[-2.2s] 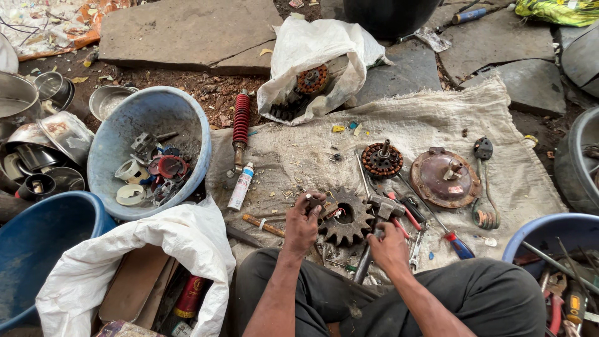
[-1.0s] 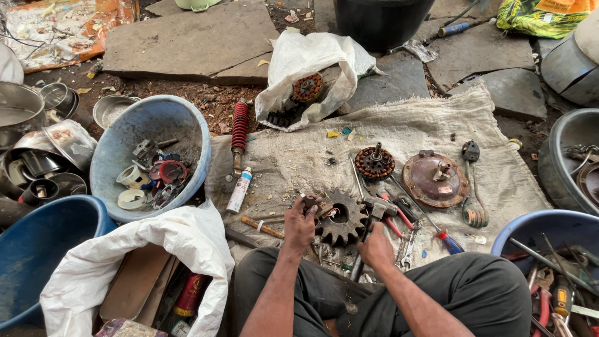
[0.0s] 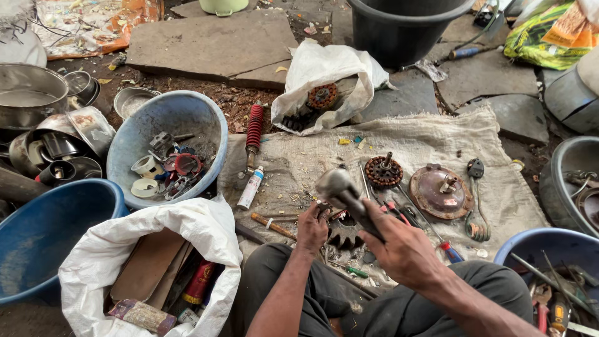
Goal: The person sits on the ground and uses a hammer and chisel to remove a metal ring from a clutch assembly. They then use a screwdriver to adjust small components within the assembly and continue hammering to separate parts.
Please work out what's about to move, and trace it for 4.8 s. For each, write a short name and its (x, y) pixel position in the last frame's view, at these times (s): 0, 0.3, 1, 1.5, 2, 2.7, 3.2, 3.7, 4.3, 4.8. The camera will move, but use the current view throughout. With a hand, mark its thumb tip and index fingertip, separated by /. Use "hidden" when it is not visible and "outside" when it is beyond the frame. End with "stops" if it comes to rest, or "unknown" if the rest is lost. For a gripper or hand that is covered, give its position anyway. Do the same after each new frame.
steel hammer: (354, 204) (339, 208) (341, 205) (340, 209) (340, 203) (362, 210) (375, 196) (356, 199) (350, 201) (342, 197)
metal chisel: (320, 209) hidden hidden hidden hidden hidden (332, 205) hidden hidden hidden
right hand: (365, 237)/(370, 196) (353, 233)/(352, 195) (356, 236)/(358, 197) (350, 227)/(352, 191) (354, 233)/(356, 196) (370, 244)/(380, 207) (378, 238)/(390, 199) (362, 234)/(372, 201) (357, 228)/(362, 197) (354, 226)/(359, 192)

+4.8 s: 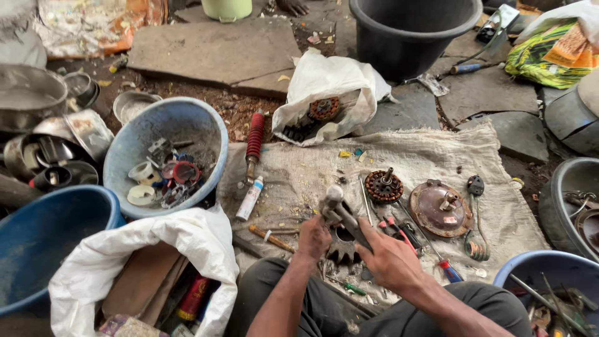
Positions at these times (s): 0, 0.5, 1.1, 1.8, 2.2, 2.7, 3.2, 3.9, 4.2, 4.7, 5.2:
steel hammer: (344, 216) (349, 218) (354, 217) (415, 220) (412, 209) (408, 202) (391, 193) (349, 217) (409, 205) (402, 198) (372, 203)
right hand: (357, 247)/(362, 212) (360, 251)/(366, 215) (368, 255)/(377, 220) (377, 242)/(383, 217) (387, 243)/(391, 226) (383, 239)/(392, 215) (380, 236)/(382, 211) (358, 240)/(363, 214) (383, 234)/(387, 213) (381, 232)/(390, 203) (372, 237)/(383, 211)

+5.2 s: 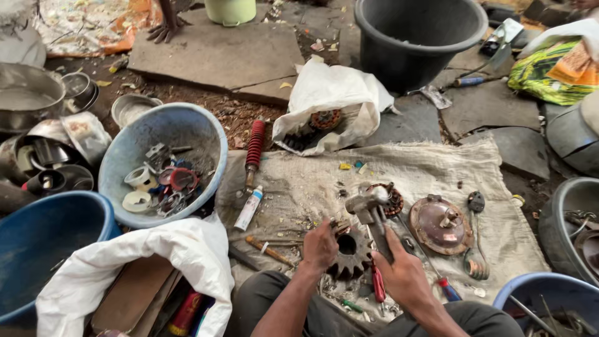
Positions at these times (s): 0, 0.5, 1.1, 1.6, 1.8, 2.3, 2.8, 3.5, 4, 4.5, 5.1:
steel hammer: (374, 217) (348, 236) (349, 232) (346, 234) (349, 241) (369, 260) (392, 280) stops
metal chisel: (335, 227) (327, 226) (317, 246) (307, 246) (305, 247) (309, 250) (298, 250) (296, 238) (302, 234) (303, 229) (329, 215)
small motor core with copper winding: (343, 227) (343, 227) (343, 227) (343, 227) (343, 227) (343, 227) (342, 269) (340, 257) (340, 243) (344, 234) (345, 229)
left hand: (330, 232)/(329, 219) (335, 225)/(335, 220) (317, 248)/(319, 244) (308, 245)/(309, 250) (297, 243)/(300, 251) (318, 247)/(318, 244) (279, 233)/(287, 235) (295, 226)/(293, 224) (305, 225)/(304, 224) (308, 222)/(309, 222) (334, 206)/(336, 220)
right hand: (374, 252)/(385, 225) (358, 267)/(367, 240) (355, 262)/(367, 235) (352, 265)/(364, 238) (353, 265)/(364, 246) (360, 263)/(370, 251) (332, 271)/(336, 258) (338, 268)/(346, 237) (341, 252)/(346, 231) (338, 240)/(352, 222) (338, 240)/(349, 221)

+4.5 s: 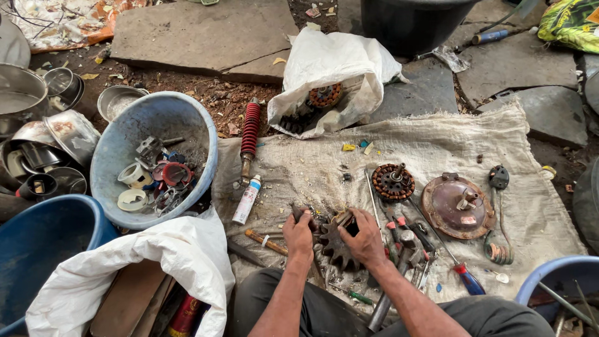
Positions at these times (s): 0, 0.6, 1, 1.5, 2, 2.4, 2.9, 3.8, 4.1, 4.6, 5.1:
steel hammer: (401, 265) (401, 265) (401, 265) (401, 265) (401, 265) (396, 256) (390, 226) (396, 214) (365, 222) (363, 221) (376, 222)
metal chisel: (303, 217) (329, 203) (331, 203) (337, 209) (335, 210) (336, 210) (342, 218) stops
left hand: (308, 210)/(310, 209) (334, 194)/(336, 209) (336, 194)/(338, 207) (348, 203)/(348, 216) (346, 208)/(345, 213) (348, 206)/(345, 218) (353, 207)/(351, 217) (353, 204)/(354, 214) (357, 211)/(362, 204) (356, 200)/(361, 200) (350, 198)/(351, 211)
right hand: (340, 228)/(355, 208) (341, 228)/(352, 208) (340, 228)/(352, 208) (341, 227)/(352, 209) (412, 238)/(421, 231) (390, 256)/(389, 259) (386, 268)/(405, 222) (393, 263)/(409, 224) (374, 258)/(383, 227) (377, 258)/(387, 225) (387, 252)/(401, 222)

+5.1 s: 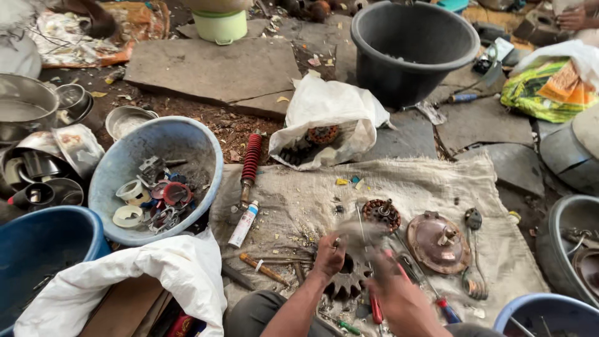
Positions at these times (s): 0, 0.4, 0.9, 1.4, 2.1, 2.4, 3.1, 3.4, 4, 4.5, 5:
steel hammer: (368, 246) (517, 263) (452, 243) (408, 239) (440, 272) (378, 237) (407, 244) (366, 258) (361, 254) (394, 251) (447, 260)
left hand: (343, 226)/(343, 238) (345, 228)/(345, 238) (346, 228)/(345, 236) (347, 226)/(344, 229) (347, 234)/(347, 236) (344, 232)/(341, 231) (344, 233)/(345, 247) (347, 235)/(355, 236) (345, 240)/(344, 240) stops
right hand: (379, 273)/(390, 246) (416, 265)/(432, 228) (399, 270)/(417, 234) (397, 274)/(414, 239) (371, 288)/(380, 261) (381, 275)/(395, 242) (398, 288)/(414, 254) (371, 292)/(383, 255) (367, 291)/(378, 262) (375, 283)/(389, 253) (374, 290)/(385, 260)

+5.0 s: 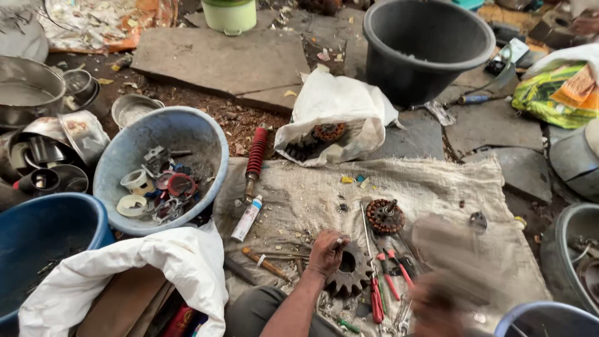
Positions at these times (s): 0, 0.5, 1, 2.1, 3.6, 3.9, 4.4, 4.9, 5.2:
steel hammer: (454, 262) (527, 264) (526, 264) (413, 258) (360, 245) (359, 248) (358, 245) (381, 290) (376, 290)
metal chisel: (337, 244) (335, 233) (335, 235) (333, 241) hidden (332, 239) (326, 233) (309, 234) (309, 256)
left hand: (354, 235)/(352, 237) (349, 226)/(346, 231) (347, 229)/(346, 229) (346, 228)/(346, 228) (339, 233)/(339, 234) (340, 240)/(335, 235) (337, 231)/(338, 227) (299, 216)/(306, 230) (296, 232)/(306, 241)
right hand: (377, 287)/(390, 258) (431, 277)/(428, 271) (432, 274)/(426, 269) (365, 284)/(375, 261) (365, 288)/(375, 256) (363, 285)/(375, 263) (362, 278)/(374, 252) (368, 291)/(367, 301) (361, 289)/(381, 274)

